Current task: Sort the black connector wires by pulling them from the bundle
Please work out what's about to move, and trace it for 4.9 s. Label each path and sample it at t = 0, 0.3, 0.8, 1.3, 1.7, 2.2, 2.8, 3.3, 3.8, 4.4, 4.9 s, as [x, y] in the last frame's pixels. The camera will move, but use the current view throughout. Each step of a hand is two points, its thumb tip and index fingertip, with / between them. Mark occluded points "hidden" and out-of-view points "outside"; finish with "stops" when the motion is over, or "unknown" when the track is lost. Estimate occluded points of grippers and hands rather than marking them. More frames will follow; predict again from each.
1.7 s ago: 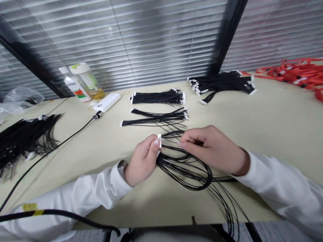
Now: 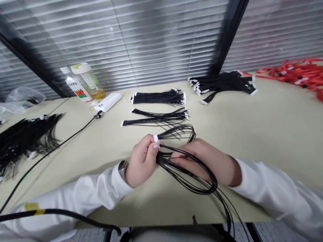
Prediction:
black wire harness with white connectors: [182, 161] [182, 163] [182, 164] [184, 169] [183, 171] [182, 167] [181, 155] [182, 160] [182, 164] [184, 169] [180, 165]
left hand: [157, 143]/[160, 149] [159, 145]/[162, 150] [159, 147]/[162, 152] [161, 149]/[164, 153] [160, 150]/[163, 154] [158, 145]/[161, 150] [156, 131]/[158, 143] [157, 135]/[158, 147] [159, 137]/[160, 149] [163, 141]/[163, 155] [160, 135]/[159, 148]
right hand: [175, 159]/[188, 169] [173, 160]/[186, 169] [173, 161]/[172, 163] [174, 167]/[182, 178] [170, 166]/[170, 172] [177, 163]/[178, 167] [236, 98]/[233, 79] [195, 126]/[193, 118] [184, 139]/[182, 143] [183, 147]/[180, 151] [178, 156]/[193, 164]

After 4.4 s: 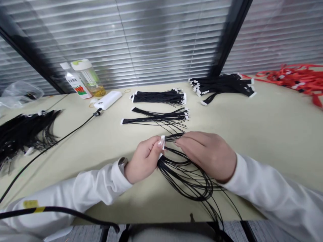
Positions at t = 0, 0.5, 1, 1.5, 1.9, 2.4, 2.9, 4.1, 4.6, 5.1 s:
black wire harness with white connectors: [183, 168] [179, 164] [183, 169] [183, 170] [179, 155] [180, 154] [182, 159] [184, 167] [184, 171] [185, 172]
left hand: [163, 140]/[162, 154] [160, 134]/[159, 147] [160, 144]/[160, 152] [162, 144]/[161, 153] [160, 132]/[159, 144] [160, 132]/[159, 144] [160, 137]/[160, 149] [162, 145]/[162, 155] [162, 150]/[162, 158] [163, 152]/[162, 160]
right hand: [182, 146]/[179, 150] [178, 155]/[192, 163] [171, 165]/[189, 169] [176, 165]/[187, 171] [197, 133]/[198, 139] [236, 101]/[231, 90] [185, 139]/[185, 145] [181, 143]/[187, 153] [182, 149]/[186, 159] [182, 149]/[184, 159]

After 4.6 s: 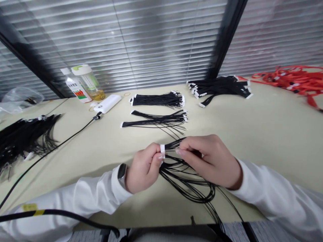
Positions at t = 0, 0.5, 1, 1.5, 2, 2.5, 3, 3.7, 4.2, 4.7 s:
black wire harness with white connectors: [184, 173] [184, 174] [180, 161] [178, 155] [180, 158] [181, 160] [181, 161] [181, 161] [180, 161] [180, 155]
left hand: [162, 152]/[162, 160] [162, 154]/[162, 162] [159, 138]/[159, 149] [153, 133]/[156, 142] [153, 140]/[158, 147] [154, 145]/[159, 150] [154, 146]/[158, 151] [153, 145]/[158, 150] [154, 140]/[158, 147] [156, 134]/[157, 145]
right hand: [182, 152]/[185, 161] [181, 152]/[184, 161] [179, 146]/[183, 129] [180, 155]/[187, 157] [173, 160]/[180, 172] [172, 160]/[179, 170] [174, 164]/[178, 167] [172, 164]/[173, 170] [179, 154]/[182, 160] [209, 117]/[208, 98]

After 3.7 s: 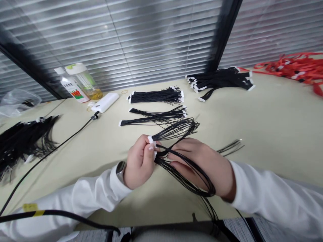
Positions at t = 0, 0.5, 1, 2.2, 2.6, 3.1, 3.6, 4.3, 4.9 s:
black wire harness with white connectors: [180, 159] [180, 158] [179, 152] [181, 163] [182, 162] [182, 163] [183, 164] [181, 160] [180, 153]
left hand: [151, 143]/[157, 147] [152, 138]/[156, 145] [154, 131]/[156, 143] [155, 137]/[157, 149] [155, 138]/[158, 149] [156, 139]/[158, 151] [158, 140]/[159, 152] [156, 134]/[157, 147] [154, 133]/[156, 145]
right hand: [171, 161]/[173, 167] [179, 151]/[182, 157] [208, 111]/[207, 91] [182, 141]/[180, 147] [183, 143]/[180, 149] [184, 143]/[182, 150] [182, 145]/[181, 151] [178, 150]/[181, 137] [202, 132]/[202, 135]

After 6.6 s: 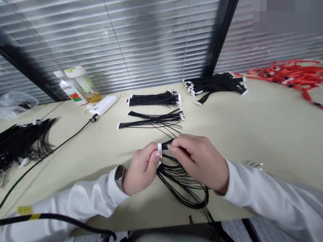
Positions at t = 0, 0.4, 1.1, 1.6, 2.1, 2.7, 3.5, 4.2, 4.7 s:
black wire harness with white connectors: [180, 173] [177, 158] [175, 157] [174, 155] [175, 155] [174, 150] [178, 165] [181, 170] [177, 160]
left hand: [160, 149]/[160, 160] [155, 136]/[155, 148] [149, 135]/[152, 147] [146, 138]/[152, 147] [146, 141]/[153, 147] [148, 131]/[150, 145] [154, 138]/[155, 153] [159, 142]/[158, 158] [151, 134]/[153, 149]
right hand: [173, 148]/[177, 156] [178, 139]/[181, 139] [176, 152]/[185, 157] [169, 159]/[181, 172] [170, 160]/[175, 168] [193, 135]/[191, 137] [177, 143]/[178, 149] [175, 146]/[175, 149] [173, 166]/[188, 177]

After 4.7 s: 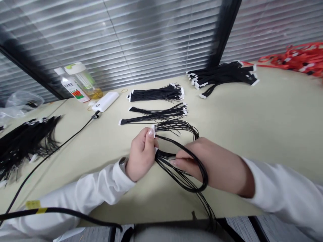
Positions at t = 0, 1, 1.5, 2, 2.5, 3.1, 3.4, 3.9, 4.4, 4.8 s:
black wire harness with white connectors: [179, 156] [182, 158] [181, 152] [183, 159] [184, 162] [184, 162] [184, 162] [184, 163] stops
left hand: [152, 130]/[155, 144] [156, 133]/[157, 146] [153, 130]/[156, 144] [158, 136]/[159, 149] [158, 136]/[159, 151] [160, 138]/[160, 151] [159, 138]/[160, 151] [160, 137]/[161, 152] [161, 138]/[161, 152] [163, 142]/[163, 154]
right hand: [175, 162]/[191, 173] [170, 161]/[181, 171] [198, 131]/[200, 137] [193, 130]/[189, 114] [184, 137]/[193, 148] [183, 139]/[188, 151] [184, 141]/[189, 153] [185, 142]/[189, 153] [184, 141]/[189, 153] [179, 143]/[181, 151]

